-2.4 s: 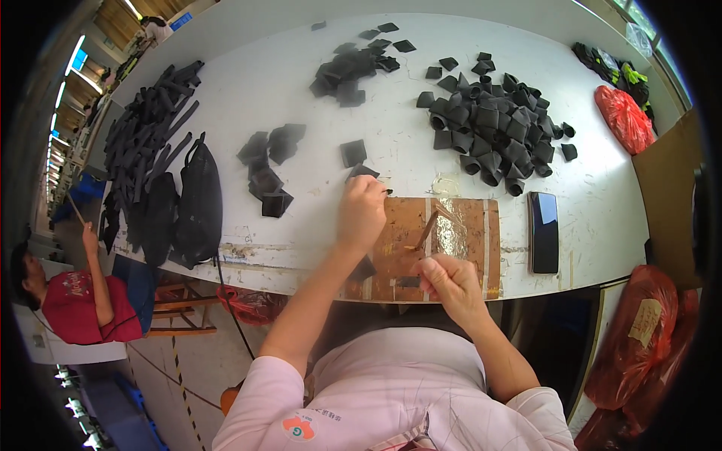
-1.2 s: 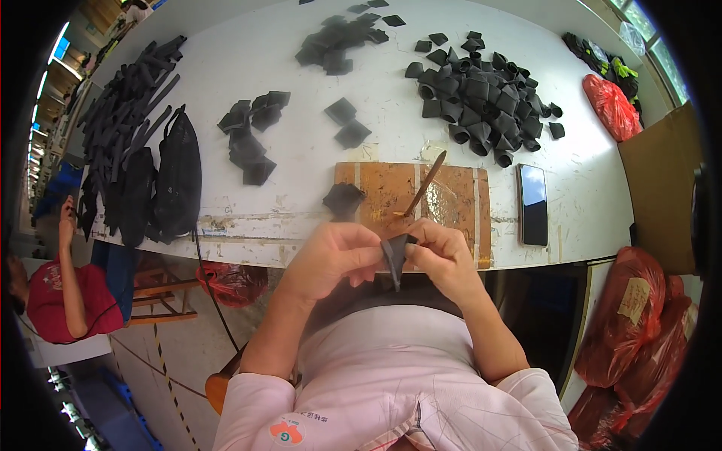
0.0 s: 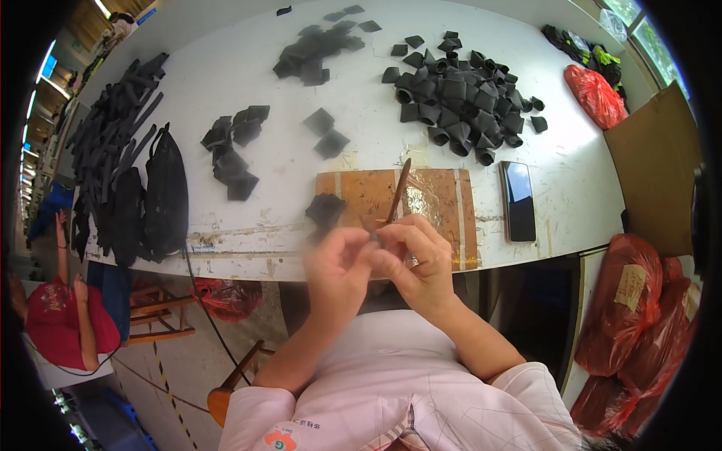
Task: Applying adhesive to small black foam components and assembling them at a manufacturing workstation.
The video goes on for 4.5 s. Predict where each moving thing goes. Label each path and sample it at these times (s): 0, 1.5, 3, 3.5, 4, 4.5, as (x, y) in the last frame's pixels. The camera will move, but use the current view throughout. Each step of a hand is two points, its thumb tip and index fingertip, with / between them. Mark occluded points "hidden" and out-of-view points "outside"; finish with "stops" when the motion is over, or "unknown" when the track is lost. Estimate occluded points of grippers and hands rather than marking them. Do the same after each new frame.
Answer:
small black foam piece: (376, 239) (414, 184) (403, 180) (391, 191) (412, 196) hidden
left hand: (371, 245)/(369, 242) (397, 173)/(400, 159) (393, 182)/(390, 169) (384, 189)/(382, 176) (397, 195)/(394, 183) (315, 120)/(300, 117)
right hand: (376, 252)/(388, 232) (412, 177)/(422, 163) (402, 194)/(405, 177) (402, 196)/(403, 178) (402, 199)/(407, 183) (470, 160)/(451, 171)

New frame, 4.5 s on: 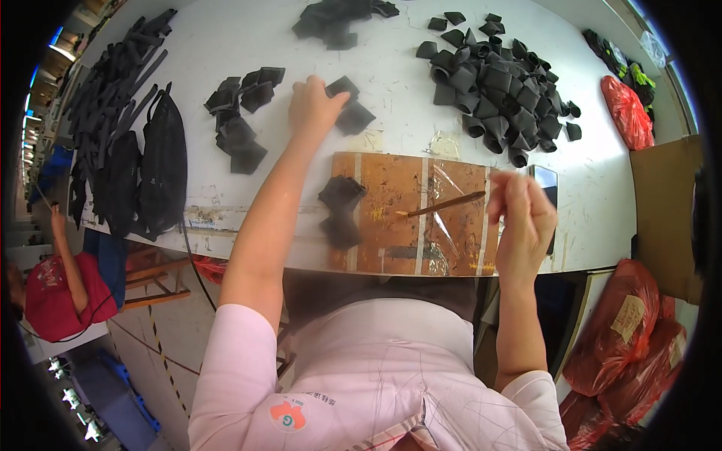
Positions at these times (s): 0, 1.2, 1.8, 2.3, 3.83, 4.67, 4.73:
small black foam piece: (342, 89) (440, 262) (406, 236) (418, 257) (444, 205) (441, 190) (438, 186)
left hand: (336, 89)/(319, 83) (423, 253)/(423, 245) (400, 248)/(400, 243) (401, 266)/(404, 240) (386, 189)/(395, 178) (444, 191)/(451, 176) (448, 186)/(457, 173)
right hand: (520, 175)/(494, 180) (449, 232)/(445, 233) (415, 257)/(420, 246) (420, 247)/(424, 239) (445, 225)/(458, 197) (451, 195)/(464, 199) (451, 193)/(464, 197)

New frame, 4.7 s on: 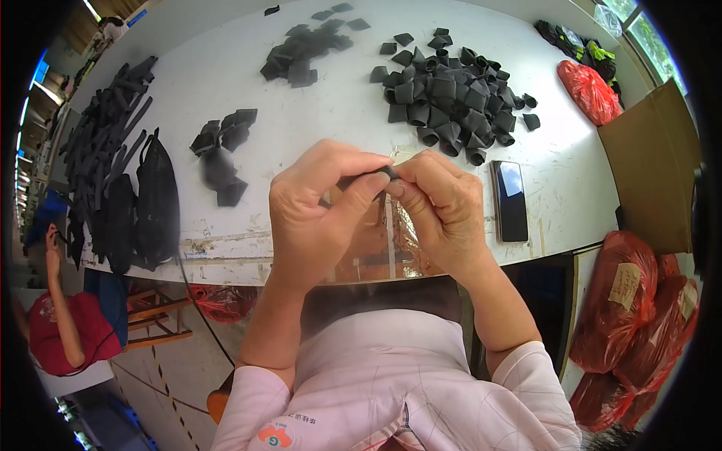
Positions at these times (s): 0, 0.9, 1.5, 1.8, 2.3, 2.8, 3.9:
small black foam piece: hidden (324, 165) (406, 263) (401, 269) (381, 232) (385, 237) (385, 189)
left hand: (380, 179)/(384, 166) (317, 172)/(312, 175) (371, 240)/(390, 250) (383, 254)/(389, 254) (383, 246)/(379, 240) (377, 245)/(371, 227) (366, 181)/(373, 168)
right hand: (389, 186)/(400, 188) (385, 244)/(386, 233) (407, 251)/(397, 221) (396, 262)/(390, 225) (386, 249)/(393, 239) (396, 232)/(396, 232) (378, 216)/(396, 177)

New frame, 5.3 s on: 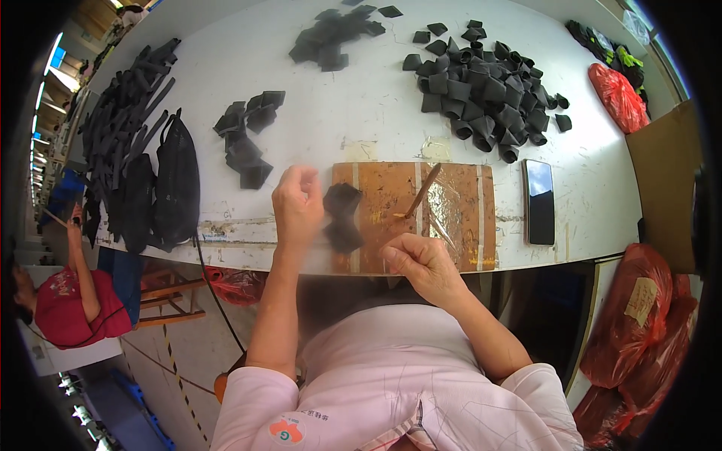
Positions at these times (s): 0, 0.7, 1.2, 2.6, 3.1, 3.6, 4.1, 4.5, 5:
small black foam piece: (340, 202) (285, 172) (348, 217) (357, 230) (393, 245) (419, 192) (446, 182) (430, 169) (400, 172)
small black foam piece: (346, 196) (295, 164) (356, 192) stops
left hand: (313, 177)/(308, 174) (284, 187)/(284, 188) (337, 221)/(342, 212) (363, 237)/(360, 235) (381, 247)/(379, 223) (394, 171)/(402, 154) (416, 167)/(417, 159) (410, 143)/(416, 122) (363, 167)/(375, 159)
right hand: (388, 253)/(388, 255) (376, 254)/(378, 258) (375, 219)/(379, 221) (359, 238)/(364, 228) (410, 235)/(407, 236) (433, 161)/(431, 198) (421, 220)/(460, 168) (433, 183)/(433, 151) (435, 184)/(435, 166)

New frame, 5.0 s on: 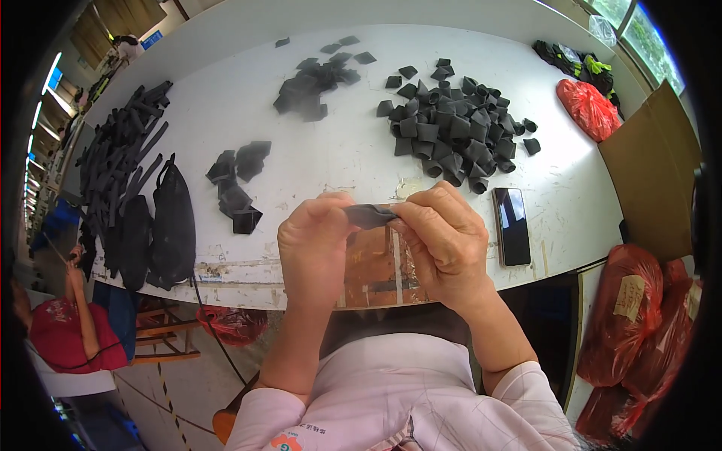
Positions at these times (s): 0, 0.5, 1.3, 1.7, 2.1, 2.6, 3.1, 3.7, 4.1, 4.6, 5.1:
small black foam piece: (369, 215) (462, 107) (394, 175) stops
small black foam piece: (338, 234) (338, 234) (333, 220) (378, 269) (384, 264) (381, 263) (386, 262) (388, 228) (391, 226) (375, 223) (482, 110)
left hand: (337, 214)/(347, 206) (327, 204)/(326, 194) (320, 219)/(319, 215) (361, 257)/(360, 251) (368, 263)/(371, 264) (379, 270)/(378, 271) (380, 276)/(376, 255) (364, 217)/(372, 198) (400, 226)/(399, 209) (341, 222)/(345, 219) (329, 250)/(319, 231)
right hand: (400, 223)/(397, 209) (466, 135)/(443, 147) (372, 291)/(374, 291) (373, 292)/(381, 272) (402, 281)/(402, 267) (388, 282)/(392, 265) (398, 260)/(399, 259) (399, 198)/(399, 226) (385, 250)/(405, 207) (405, 230)/(403, 221) (467, 159)/(455, 171)

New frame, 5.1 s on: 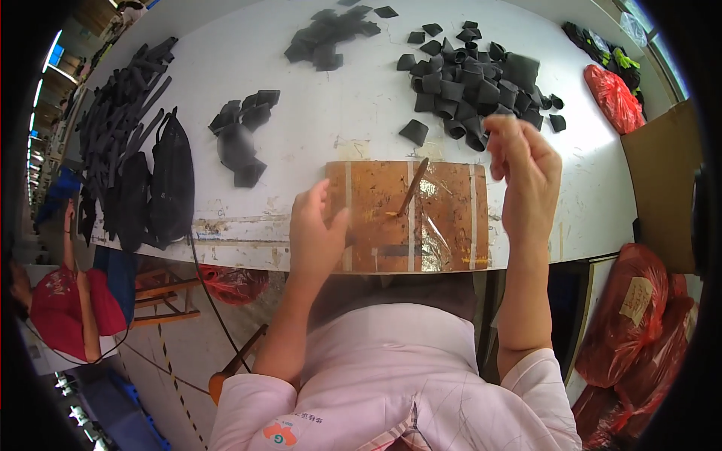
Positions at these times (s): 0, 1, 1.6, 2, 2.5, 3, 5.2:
small black foam piece: hidden (373, 236) (372, 224) (375, 223) (403, 232) (400, 179) hidden
left hand: (337, 209)/(328, 187) (359, 234)/(357, 232) (374, 237)/(371, 232) (369, 236)/(359, 220) (381, 221)/(386, 207) (363, 170)/(375, 152) (277, 126)/(259, 106)
right hand: (503, 121)/(486, 133) (384, 250)/(395, 251) (385, 234)/(387, 226) (391, 231)/(391, 224) (422, 220)/(418, 241) (418, 148)/(418, 184) (422, 172)/(425, 173)

